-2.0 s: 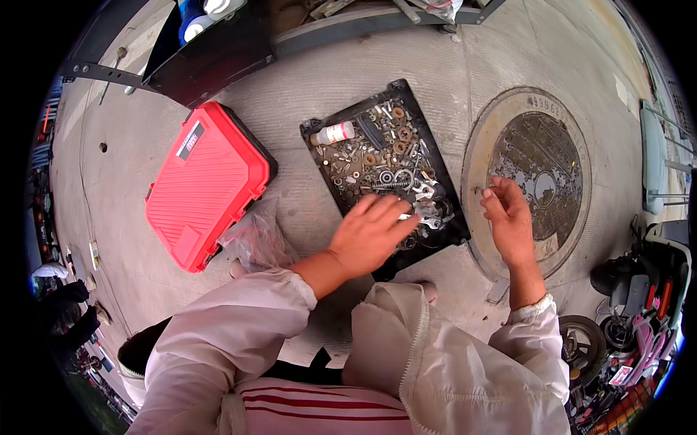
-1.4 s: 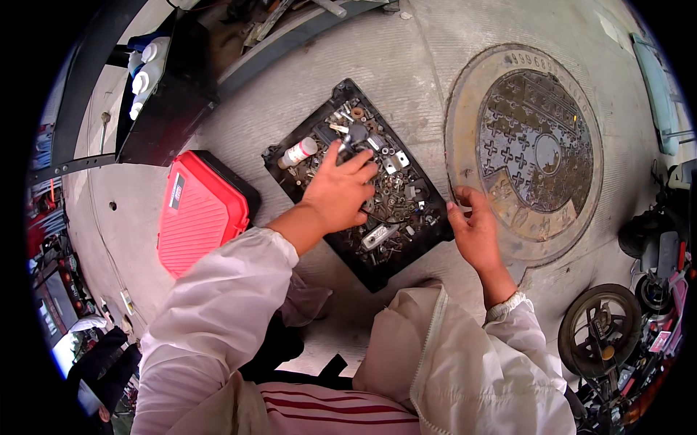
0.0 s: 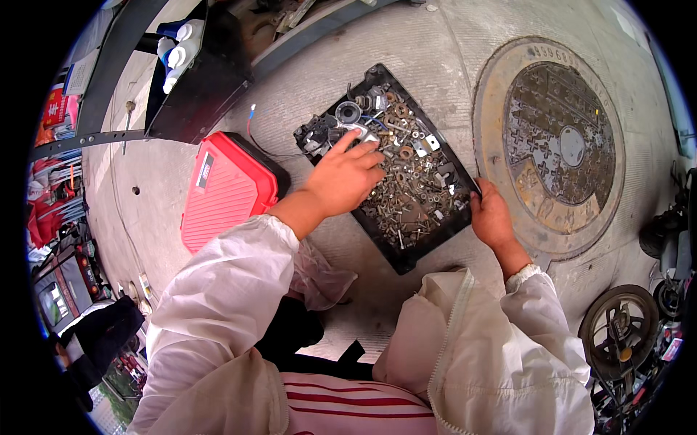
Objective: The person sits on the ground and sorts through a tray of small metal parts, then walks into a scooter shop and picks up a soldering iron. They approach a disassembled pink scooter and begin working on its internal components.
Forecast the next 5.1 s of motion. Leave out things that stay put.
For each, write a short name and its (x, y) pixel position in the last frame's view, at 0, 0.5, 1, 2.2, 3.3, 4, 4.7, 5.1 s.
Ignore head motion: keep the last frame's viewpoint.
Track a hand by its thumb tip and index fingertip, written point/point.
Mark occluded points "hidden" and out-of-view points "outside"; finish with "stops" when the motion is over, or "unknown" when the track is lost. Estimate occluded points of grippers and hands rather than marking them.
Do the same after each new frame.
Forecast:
small silver bolt: hidden hidden hidden (442, 171) (431, 192) (421, 197) (410, 204) (422, 204)
left hand: (370, 184)/(381, 174) (396, 186)/(406, 182) (419, 178)/(431, 161) (367, 217)/(365, 207) (408, 252)/(410, 238) (370, 206)/(370, 190) (400, 203)/(404, 197) (390, 202)/(389, 199)
right hand: (475, 194)/(476, 183) (474, 196)/(474, 184) (475, 194)/(475, 184) (449, 192)/(448, 186) (438, 192)/(429, 185) (416, 176)/(410, 167) (415, 201)/(414, 197) (426, 208)/(419, 194)

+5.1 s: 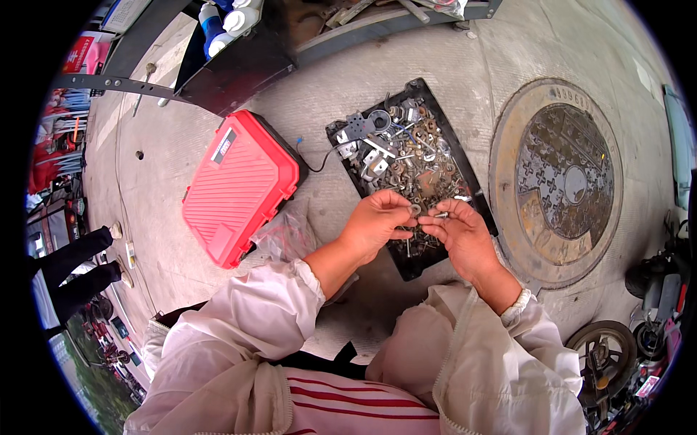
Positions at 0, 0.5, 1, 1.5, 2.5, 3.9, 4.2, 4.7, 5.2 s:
small silver bolt: (440, 215) (427, 214) (432, 216) (411, 221) (414, 252) (401, 215) (413, 220) (419, 239) (416, 247)
small steel washer: (415, 210) (423, 213) (432, 216) (406, 221) (414, 252) (398, 215) (411, 223) (418, 239) (416, 247)
left hand: (410, 209)/(409, 206) (418, 210)/(418, 208) (423, 206)/(428, 206) (399, 216)/(409, 210) (407, 247)/(418, 245) (390, 213)/(399, 206) (405, 221)/(408, 218) (414, 231)/(415, 233) (414, 238)/(420, 236)
right hand: (443, 220)/(439, 206) (431, 220)/(432, 212) (443, 212)/(439, 216) (435, 220)/(424, 212) (425, 247)/(419, 248) (441, 230)/(441, 220) (421, 243)/(430, 229) (426, 245)/(428, 234) (420, 252)/(421, 243)

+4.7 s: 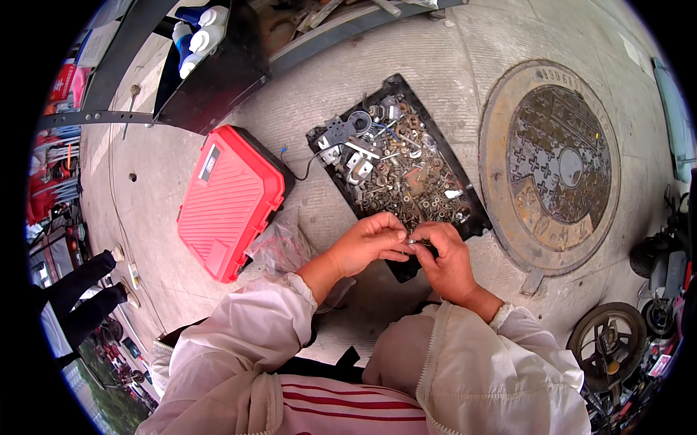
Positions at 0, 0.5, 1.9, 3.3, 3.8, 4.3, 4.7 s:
small silver bolt: (409, 240) (407, 248) (407, 244) (408, 259) hidden hidden hidden
small steel washer: (408, 240) (407, 248) (407, 244) (406, 258) (358, 179) (350, 179) (348, 176)
left hand: (403, 232)/(405, 234) (404, 240)/(411, 236) (402, 235)/(412, 240) (407, 253)/(404, 254) (350, 175)/(354, 174) (341, 172)/(346, 174) (340, 171)/(346, 173)
right hand: (417, 246)/(417, 235) (412, 253)/(411, 244) (406, 254)/(409, 235) (411, 262)/(417, 256) (427, 241)/(416, 232) (439, 206)/(417, 190) (436, 229)/(418, 220)

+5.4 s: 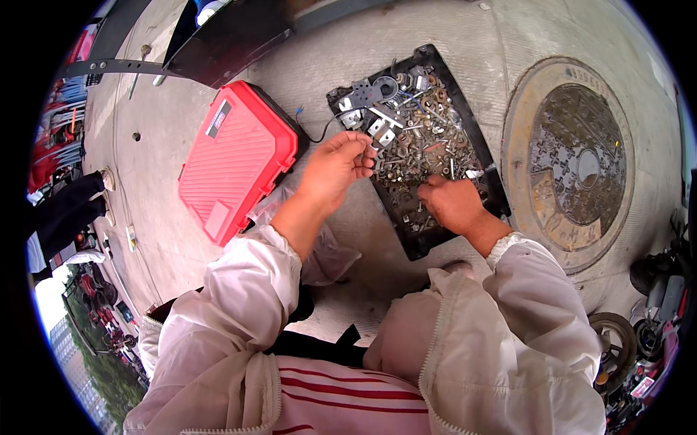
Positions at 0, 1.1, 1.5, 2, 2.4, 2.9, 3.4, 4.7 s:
left hand: (364, 141)/(371, 142) (351, 136)/(360, 135) (364, 145)/(372, 138) (378, 170)/(388, 156) (367, 155)/(371, 138) (383, 135)/(399, 117) (390, 127)/(401, 110) (377, 166)/(380, 158)
right hand: (437, 201)/(432, 197) (442, 222)/(421, 212) (426, 181)/(410, 171) (425, 198)/(407, 183) (440, 201)/(428, 183) (431, 167)/(412, 142) (444, 142)/(425, 106) (443, 153)/(429, 132)

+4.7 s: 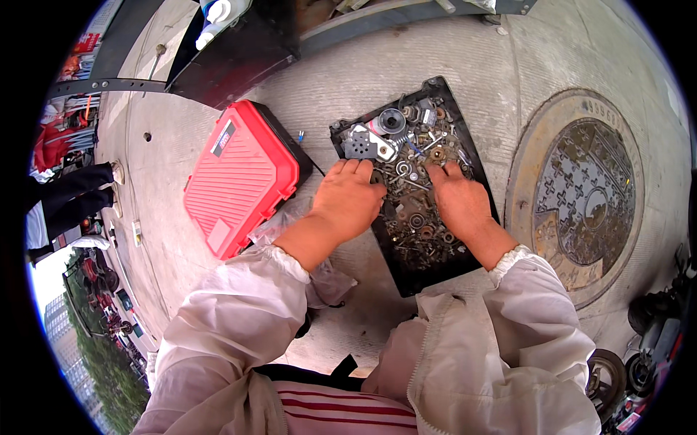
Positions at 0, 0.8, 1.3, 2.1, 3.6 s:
left hand: (377, 202)/(380, 194) (376, 198)/(378, 186) (376, 201)/(379, 183) (330, 141)/(380, 153) (307, 157)/(320, 165)
right hand: (446, 191)/(433, 168) (457, 195)/(454, 181) (443, 185)/(442, 173) (430, 208)/(416, 198) (412, 194)/(388, 179)

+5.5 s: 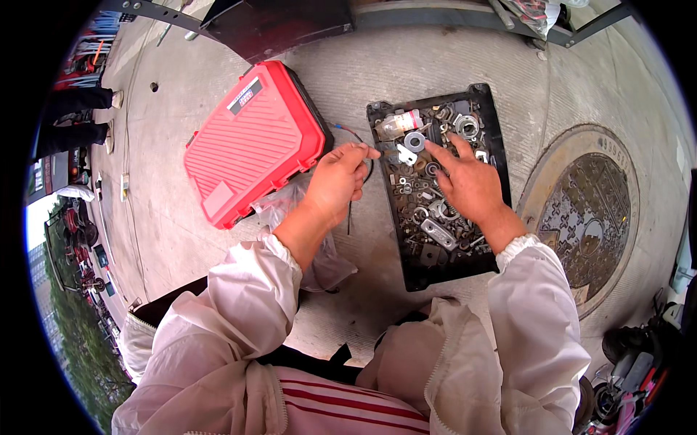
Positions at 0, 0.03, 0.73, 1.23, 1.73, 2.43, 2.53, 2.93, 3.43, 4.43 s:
small silver bolt: hidden hidden hidden hidden (460, 211) (448, 209) (448, 209) (439, 215) (401, 175) (378, 150)
brownish flat washer: hidden hidden hidden hidden (424, 175) (441, 199) (443, 200) (445, 201) (404, 169) (380, 149)
left hand: (364, 147)/(375, 156) (364, 147)/(375, 156) (357, 142)/(367, 153) (391, 159)/(403, 142) (419, 175)/(421, 170) (434, 195)/(434, 192) (434, 198)/(435, 194) (435, 207)/(439, 196) (389, 176)/(402, 164) (368, 150)/(383, 137)
right hand: (441, 175)/(431, 150) (440, 170)/(429, 143) (447, 232)/(447, 224) (419, 205)/(417, 201) (465, 196)/(457, 188) (453, 215)/(449, 202) (453, 214)/(453, 204) (447, 210)/(456, 203) (444, 218)/(444, 207) (408, 255)/(407, 253)

